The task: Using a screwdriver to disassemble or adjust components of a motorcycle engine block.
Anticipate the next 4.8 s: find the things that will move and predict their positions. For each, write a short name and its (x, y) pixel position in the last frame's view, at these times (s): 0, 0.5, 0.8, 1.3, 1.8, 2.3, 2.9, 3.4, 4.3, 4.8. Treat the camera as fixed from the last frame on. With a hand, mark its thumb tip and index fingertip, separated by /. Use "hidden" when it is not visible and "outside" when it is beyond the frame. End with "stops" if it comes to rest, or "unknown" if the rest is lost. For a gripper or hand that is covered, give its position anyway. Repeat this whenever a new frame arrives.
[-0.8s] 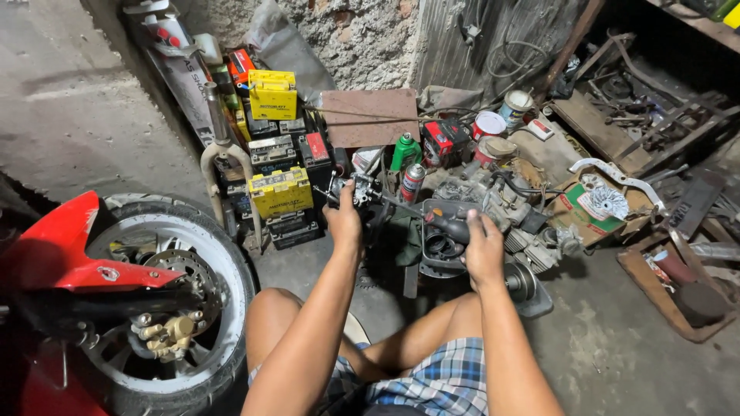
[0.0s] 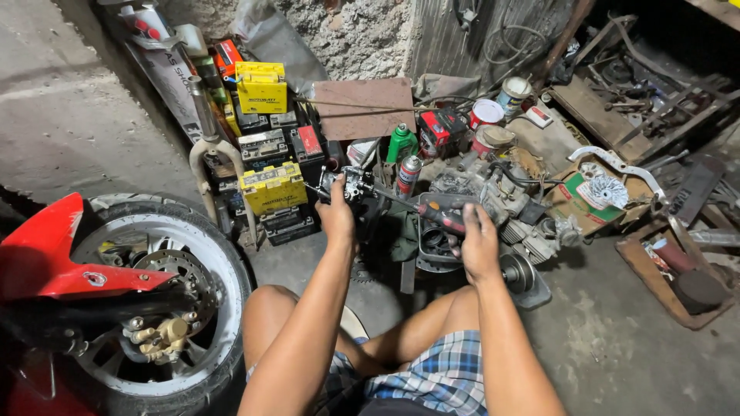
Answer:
right hand: (470, 205)/(458, 206) (469, 206)/(461, 208) (462, 206)/(462, 206) (465, 205)/(457, 208) (457, 206)/(458, 199) (448, 211)/(456, 199) (451, 207)/(460, 193) (455, 211)/(456, 202) (444, 222)/(456, 198) (447, 223)/(455, 205)

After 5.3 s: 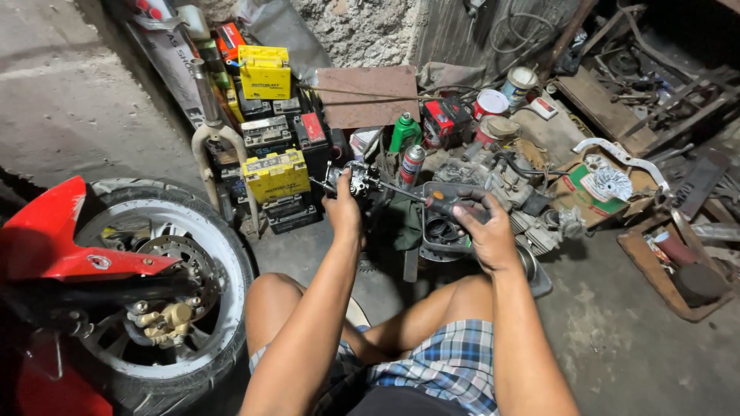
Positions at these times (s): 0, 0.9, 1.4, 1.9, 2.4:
right hand: (454, 208)/(461, 192) (471, 195)/(467, 200) (457, 202)/(460, 194) (469, 193)/(466, 193) (475, 195)/(467, 192)

